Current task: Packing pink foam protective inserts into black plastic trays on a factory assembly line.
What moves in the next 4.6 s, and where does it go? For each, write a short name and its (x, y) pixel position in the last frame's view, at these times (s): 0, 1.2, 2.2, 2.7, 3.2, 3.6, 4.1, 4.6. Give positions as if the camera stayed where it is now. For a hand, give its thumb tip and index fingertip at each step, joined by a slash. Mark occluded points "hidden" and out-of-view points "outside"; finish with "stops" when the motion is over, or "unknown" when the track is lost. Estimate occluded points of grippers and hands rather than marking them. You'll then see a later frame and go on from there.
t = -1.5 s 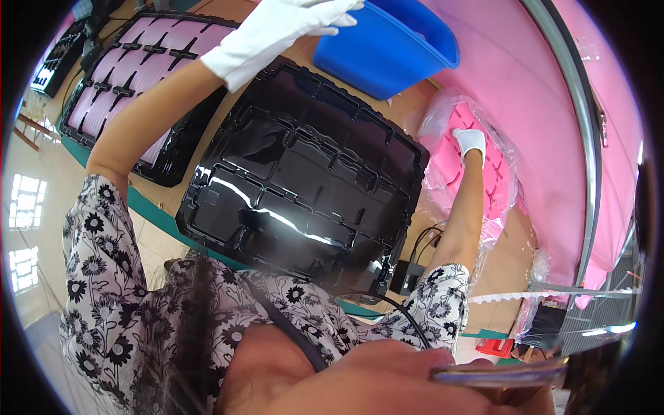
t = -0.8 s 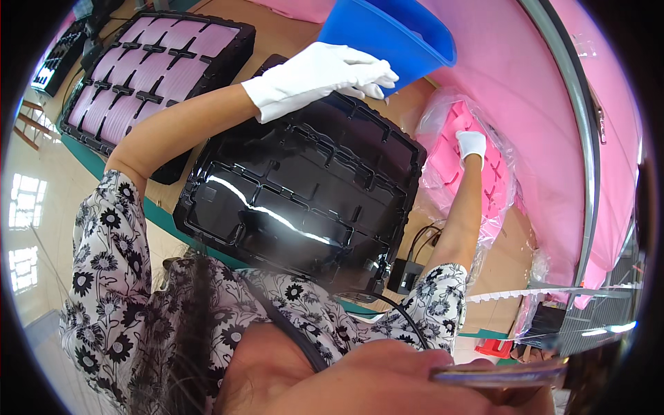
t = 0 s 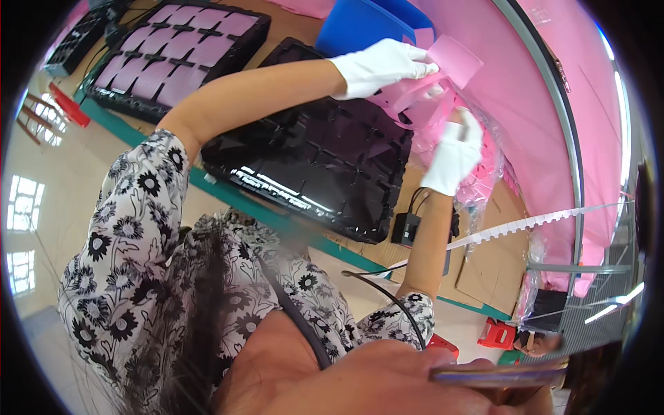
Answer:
pink foam sheet with cross cutouts: (436, 95) (304, 90) (372, 94) (357, 105) (365, 118) (393, 94) (373, 110) (367, 112)
left hand: (435, 74)/(436, 66) outside (335, 54)/(340, 44) (321, 60)/(321, 56) (326, 62)/(326, 38) (368, 15)/outside (345, 40)/(340, 22) (330, 80)/(325, 61)
right hand: (452, 113)/(457, 108) (339, 125)/(329, 111) (424, 148)/(434, 138) (422, 151)/(421, 150) (439, 151)/(439, 149) (488, 153)/(489, 146) (445, 138)/(447, 130) (426, 150)/(430, 145)

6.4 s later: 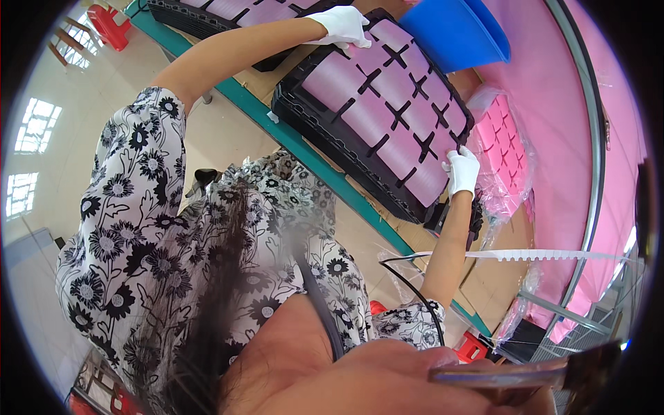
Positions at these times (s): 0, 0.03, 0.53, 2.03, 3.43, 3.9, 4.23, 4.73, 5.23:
pink foam sheet with cross cutouts: (392, 106) (391, 105) (393, 107) (401, 114) (386, 118) (389, 118) (388, 118) (391, 110) (393, 113)
left hand: (373, 43)/(367, 21) (373, 43)/(367, 21) (367, 43)/(364, 21) (391, 47)/(392, 34) (388, 70)/(400, 34) (363, 94)/(370, 72) (324, 133)/(343, 85) (320, 140)/(333, 95) (323, 133)/(332, 101)
right hand: (450, 150)/(457, 144) (450, 150)/(457, 143) (450, 150)/(457, 144) (464, 150)/(473, 145) (438, 135)/(454, 120) (430, 166)/(435, 154) (405, 193)/(420, 174) (405, 207)/(416, 188) (414, 209)/(420, 190)

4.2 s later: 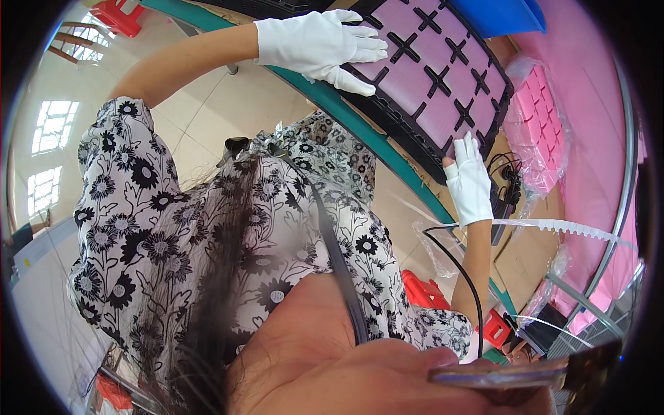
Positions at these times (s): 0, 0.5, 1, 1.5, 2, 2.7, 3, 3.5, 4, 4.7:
pink foam sheet with cross cutouts: (431, 78) (433, 70) (435, 73) (435, 70) (436, 74) (434, 69) (434, 70) (444, 70) (432, 66) outside
black plastic tray: (423, 85) (423, 85) (423, 85) (423, 85) (423, 85) (426, 72) (426, 72) (439, 72) (422, 72) outside
left hand: (364, 92)/(380, 45) (359, 100)/(370, 55) (363, 93)/(369, 61) (390, 71)/(400, 37) (396, 51)/(405, 18) (363, 43)/(355, 20) (381, 38)/(349, 12) (405, 35)/(379, 6) (388, 23)/(367, 2) unknown
right hand: (447, 159)/(461, 140) (447, 173)/(458, 154) (456, 176)/(461, 157) (491, 162)/(498, 149) (478, 154)/(488, 141) (485, 148)/(485, 147) (483, 148)/(485, 149) (484, 151)/(491, 148) (497, 156)/(502, 151) outside

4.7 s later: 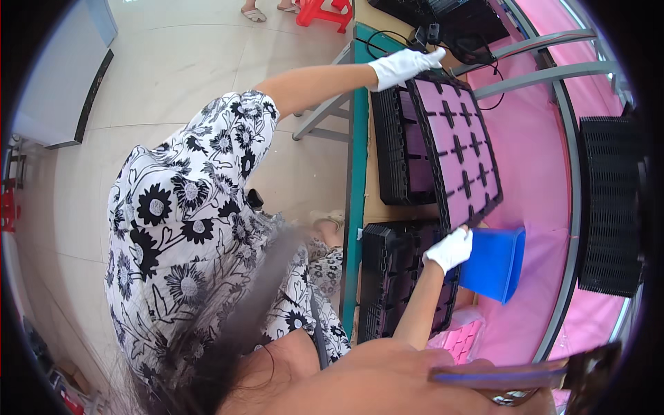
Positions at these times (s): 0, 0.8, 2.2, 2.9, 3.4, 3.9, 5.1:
pink foam sheet with cross cutouts: (459, 150) (440, 130) (420, 164) stops
black plastic tray: (455, 153) (438, 133) (423, 166) stops
long white sticker strip: outside outside outside (454, 367) (451, 329) (456, 319) (454, 315)
left hand: (443, 56)/(436, 68) (424, 46)/(414, 53) (462, 235)/(473, 231) (447, 346)/(459, 336) (418, 321)/(418, 323) (433, 314)/(430, 319) (435, 315)/(432, 320)
right hand: (466, 227)/(464, 226) (434, 199)/(441, 199) outside (427, 338)/(423, 328) (404, 296)/(407, 289) outside/(423, 399) outside

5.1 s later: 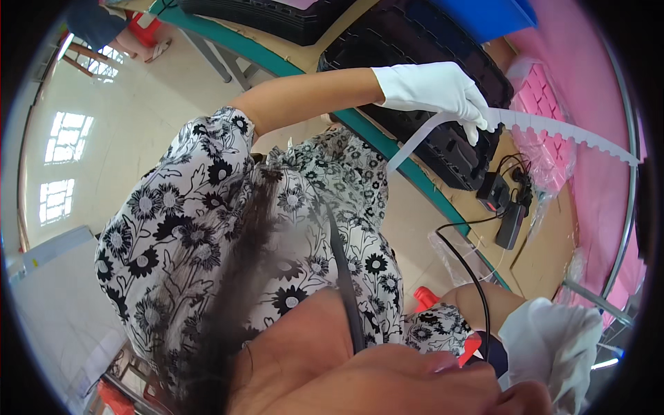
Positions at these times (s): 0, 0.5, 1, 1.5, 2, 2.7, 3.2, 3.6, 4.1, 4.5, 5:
long white sticker strip: (500, 116) (508, 121) (504, 120) (506, 118) (502, 113) (500, 99) (501, 99) (509, 109) (511, 108) (506, 89) (508, 67)
small white sticker: hidden hidden hidden (493, 116) (492, 121) (476, 155) stops
left hand: (483, 124)/(485, 130) (487, 129)/(490, 134) (484, 124)/(481, 125) (482, 119)/(481, 117) (481, 113)/(482, 112) (479, 98)/(480, 104) (476, 100)/(480, 107) (478, 111)/(480, 115) (478, 106)/(478, 109) (473, 87)/(476, 90) (465, 64)/(469, 68)
right hand: (550, 397)/(581, 373) (583, 273)/(601, 251) (496, 130)/(496, 122) (495, 124)/(494, 119) (497, 131)/(497, 122) (482, 158)/(479, 161) (483, 156)/(490, 159) (506, 132)/(510, 119) (508, 114)/(506, 105) (513, 120)/(510, 109) (504, 97)/(503, 104)

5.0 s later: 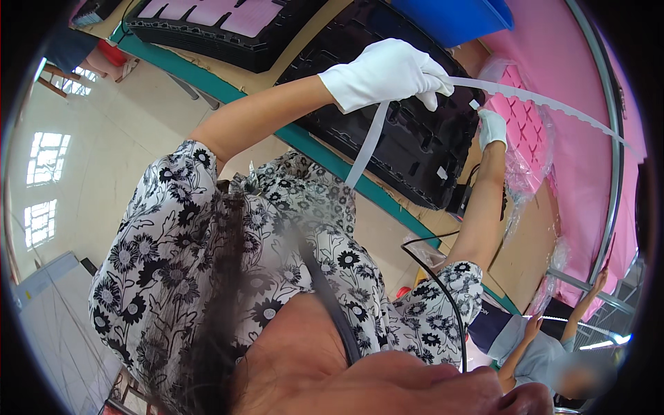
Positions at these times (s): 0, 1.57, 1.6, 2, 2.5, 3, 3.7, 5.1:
long white sticker strip: (482, 85) (495, 111) (495, 112) (505, 119) (503, 142) (503, 161) (500, 155) (507, 141)
small white sticker: hidden (488, 129) (488, 131) (492, 139) (479, 95) (407, 13) (392, 11) (383, 14)
left hand: (434, 83)/(440, 86) (447, 108)/(448, 111) (448, 108)/(449, 112) (451, 100)/(454, 103) (461, 139)/(466, 143) (453, 154)/(461, 157) (458, 148)/(461, 149) (452, 122)/(457, 123)
right hand: (479, 104)/(478, 112) (499, 121)/(495, 107) (500, 120)/(495, 108) (503, 128)/(499, 118) (490, 95)/(490, 85) (418, 18)/(422, 17) (414, 19)/(420, 18) (517, 155)/(511, 145)

